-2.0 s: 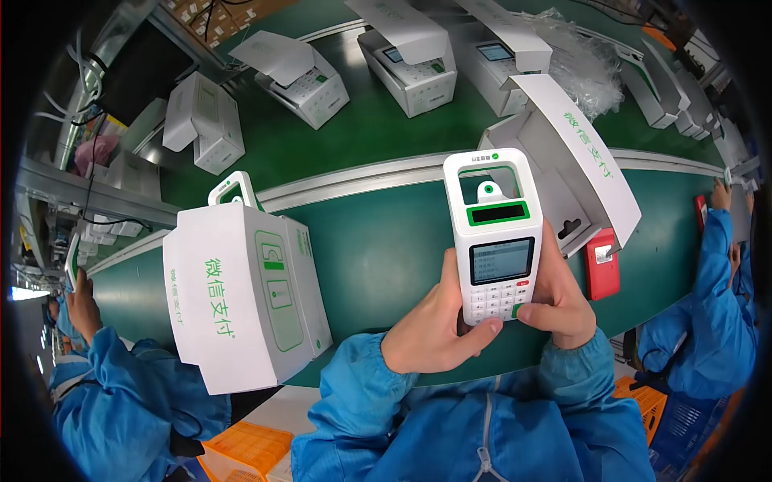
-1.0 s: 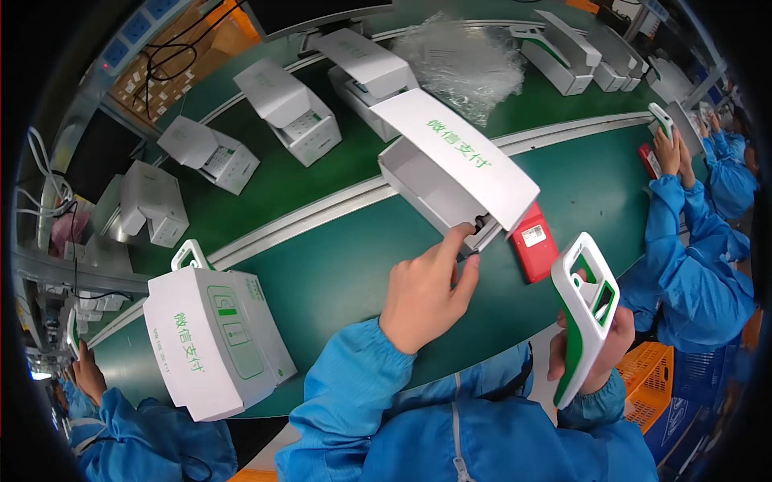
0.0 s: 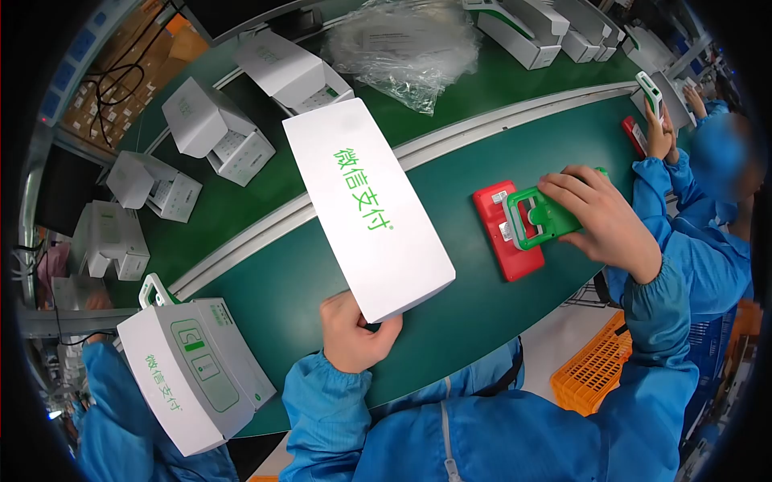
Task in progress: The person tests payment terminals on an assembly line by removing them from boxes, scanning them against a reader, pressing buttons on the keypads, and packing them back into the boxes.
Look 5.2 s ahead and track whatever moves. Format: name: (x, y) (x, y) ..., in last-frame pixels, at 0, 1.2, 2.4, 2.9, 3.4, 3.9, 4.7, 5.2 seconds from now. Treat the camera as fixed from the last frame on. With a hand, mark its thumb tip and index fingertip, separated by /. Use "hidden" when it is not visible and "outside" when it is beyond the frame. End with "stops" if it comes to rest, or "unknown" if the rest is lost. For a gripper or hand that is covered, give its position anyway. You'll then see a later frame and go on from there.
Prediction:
white and green payment terminal: (552, 212) (581, 234) (457, 174) (475, 141) (474, 152) (387, 21) (354, 33) hidden
white box with green lettering: (368, 211) (412, 189) (476, 155) (475, 130) (485, 137) (395, 14) stops
white and green payment terminal: (154, 292) (154, 292) (154, 292) (154, 292) (154, 292) (154, 292) (243, 181) (253, 207)
white box with green lettering: (201, 371) (201, 371) (201, 371) (201, 371) (201, 371) (201, 371) (247, 312) (306, 277)
red reader with labels: (507, 231) (507, 231) (507, 231) (558, 193) (577, 182) stops
left hand: (392, 304)/(390, 292) (436, 288)/(434, 266) (377, 326)/(388, 309) (399, 316)/(407, 301) (405, 301)/(415, 288) (415, 297)/(424, 284) (444, 307)/(446, 293) (461, 345)/(455, 332)
right hand: (567, 240)/(546, 186) (614, 272)/(571, 209) (456, 238)/(431, 184) (527, 208)/(537, 174) (529, 189)/(535, 126) (391, 46)/(444, 17) (308, 427)/(266, 345) (354, 281)/(329, 213)

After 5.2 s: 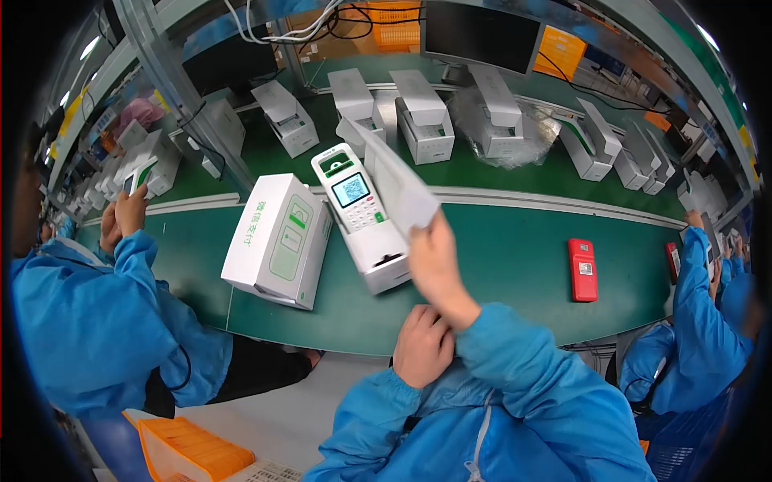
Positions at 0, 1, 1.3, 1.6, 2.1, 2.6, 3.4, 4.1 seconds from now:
white and green payment terminal: (350, 193) (504, 196) (533, 191) (529, 201) (525, 200) (534, 205) (545, 208) (554, 210)
white box with green lettering: (380, 223) (585, 234) stops
left hand: (449, 333)/(450, 321) (516, 248)/(484, 198) (521, 239)/(498, 184) (524, 264)/(511, 203) (517, 259)/(515, 205) (524, 263)/(524, 209) (538, 264)/(531, 207) (553, 261)/(542, 213)
right hand: (410, 227)/(415, 190) (507, 206)/(531, 186) (537, 194)/(541, 166) (557, 197)/(543, 174) (541, 238)/(540, 186) (548, 240)/(546, 190) (562, 243)/(558, 191) (568, 250)/(566, 197)

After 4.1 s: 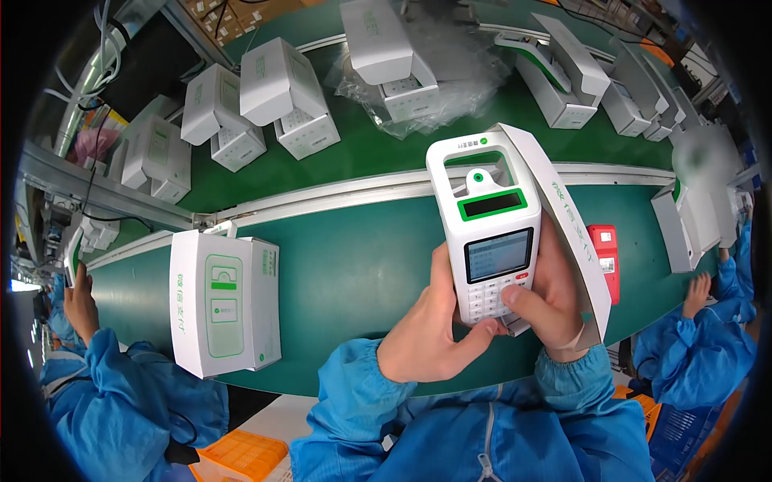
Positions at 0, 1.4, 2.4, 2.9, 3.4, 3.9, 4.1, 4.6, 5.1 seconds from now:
white and green payment terminal: (489, 229) (510, 276) (657, 264) (653, 265) (658, 263) (665, 253) (671, 244) (686, 273) (595, 256)
white box with green lettering: (561, 235) (561, 235) (561, 235) (561, 235) (561, 235) (561, 235) (561, 235) (561, 235) (585, 233)
left hand: (487, 317)/(470, 232) (526, 415)/(437, 272) (481, 240)/(481, 233) (491, 238)/(495, 242) unknown
right hand: (513, 300)/(519, 193) (630, 356)/(546, 253) (663, 293)/(664, 245) (663, 291)/(664, 244) (667, 288)/(669, 242) (672, 280)/(674, 237) (696, 249)/(673, 233) (704, 309)/(690, 263) (619, 337)/(629, 267)

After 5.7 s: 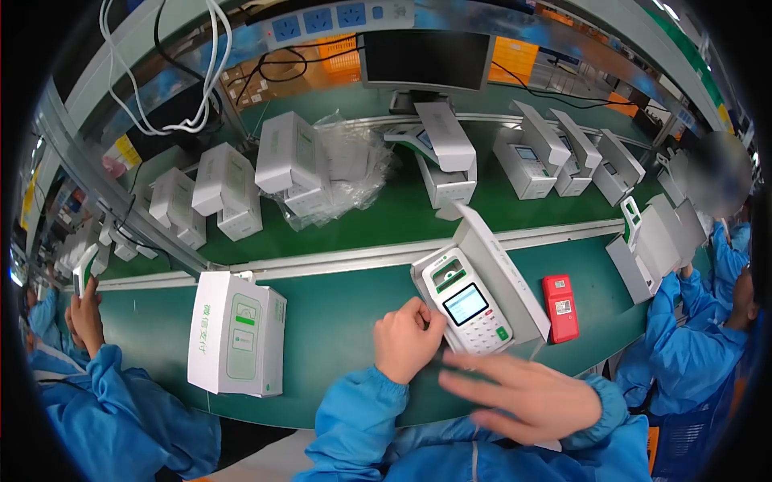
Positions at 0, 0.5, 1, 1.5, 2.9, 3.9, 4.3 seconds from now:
white and green payment terminal: (464, 301) (437, 288) hidden hidden hidden hidden hidden
white box with green lettering: (482, 287) (468, 293) (407, 312) (357, 242) (430, 161) stops
white and green payment terminal: (416, 140) (416, 140) (416, 140) hidden (506, 236) (506, 250) (522, 239)
white box with green lettering: (445, 154) (445, 154) (445, 154) (445, 154) (555, 231) (560, 227) (560, 227)
left hand: (434, 311)/(422, 319) (428, 313)/(416, 321) (415, 330)/(412, 317) (337, 239)/(325, 226) (385, 116)/(378, 127) (488, 219)/(473, 220) (572, 270)/(563, 263)
right hand: (484, 401)/(460, 352) (424, 332)/(448, 283) (543, 380)/(519, 346) (491, 189)/(490, 173) (502, 270)/(512, 229) (503, 262)/(507, 224) (502, 261)/(514, 219)

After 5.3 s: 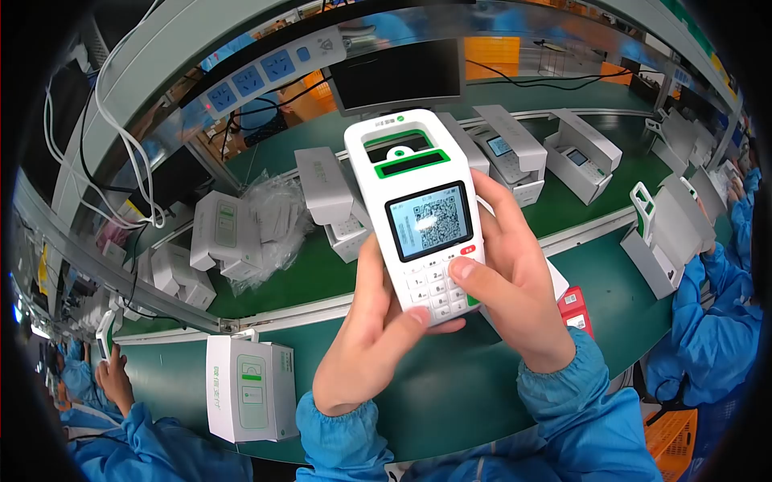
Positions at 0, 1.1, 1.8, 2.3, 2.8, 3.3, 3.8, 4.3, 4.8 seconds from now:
white and green payment terminal: (420, 217) (440, 239) (486, 239) (503, 235) (525, 219) (541, 206) (550, 200) (558, 192) (570, 191)
left hand: (421, 301)/(399, 222) (448, 351)/(411, 230) (485, 348)/(453, 238) (503, 336)/(468, 235) (525, 329)/(488, 220) (544, 315)/(502, 207) (553, 315)/(510, 207) (561, 307)/(513, 205) (574, 301)/(528, 200)
right hand: (454, 266)/(458, 171) (502, 320)/(491, 170) (531, 306)/(533, 174) (556, 309)/(546, 172) (582, 293)/(568, 154) (605, 275)/(572, 147) (602, 265)/(582, 142) (603, 263)/(599, 137) (618, 257)/(602, 136)

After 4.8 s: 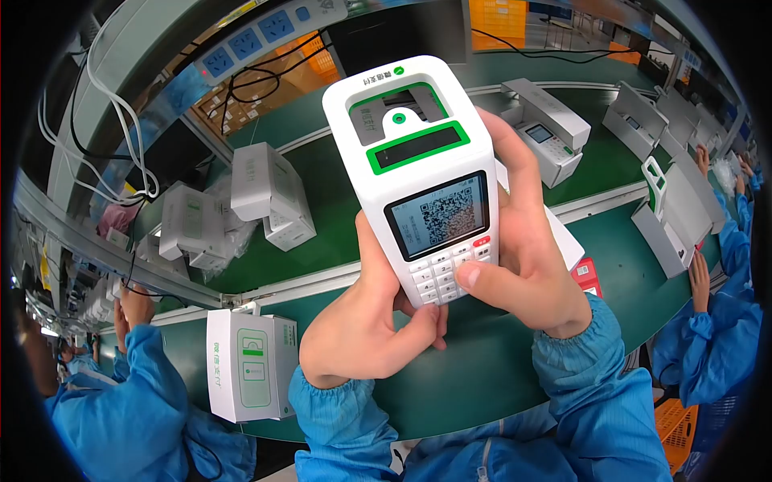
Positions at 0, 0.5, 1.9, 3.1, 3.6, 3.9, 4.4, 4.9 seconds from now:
white and green payment terminal: (420, 187) (444, 174) (482, 159) (640, 277) (641, 275) (644, 272) (648, 269) (651, 267)
white box with green lettering: (564, 241) (564, 241) (564, 241) (538, 218) (541, 216) (544, 214) (547, 212) (551, 209)
left hand: (431, 310)/(390, 195) (456, 295)/(407, 182) (514, 275)/(451, 169) (538, 315)/(551, 290) (542, 308)/(555, 285) (545, 305)/(559, 283) (548, 300)/(562, 279) (554, 295)/(567, 274)
right hand: (468, 273)/(481, 111) (495, 268)/(501, 106) (553, 265)/(530, 94) (652, 291)/(642, 252) (657, 287)/(644, 252) (660, 282)/(646, 248) (663, 280)/(648, 245) (666, 278)/(651, 242)

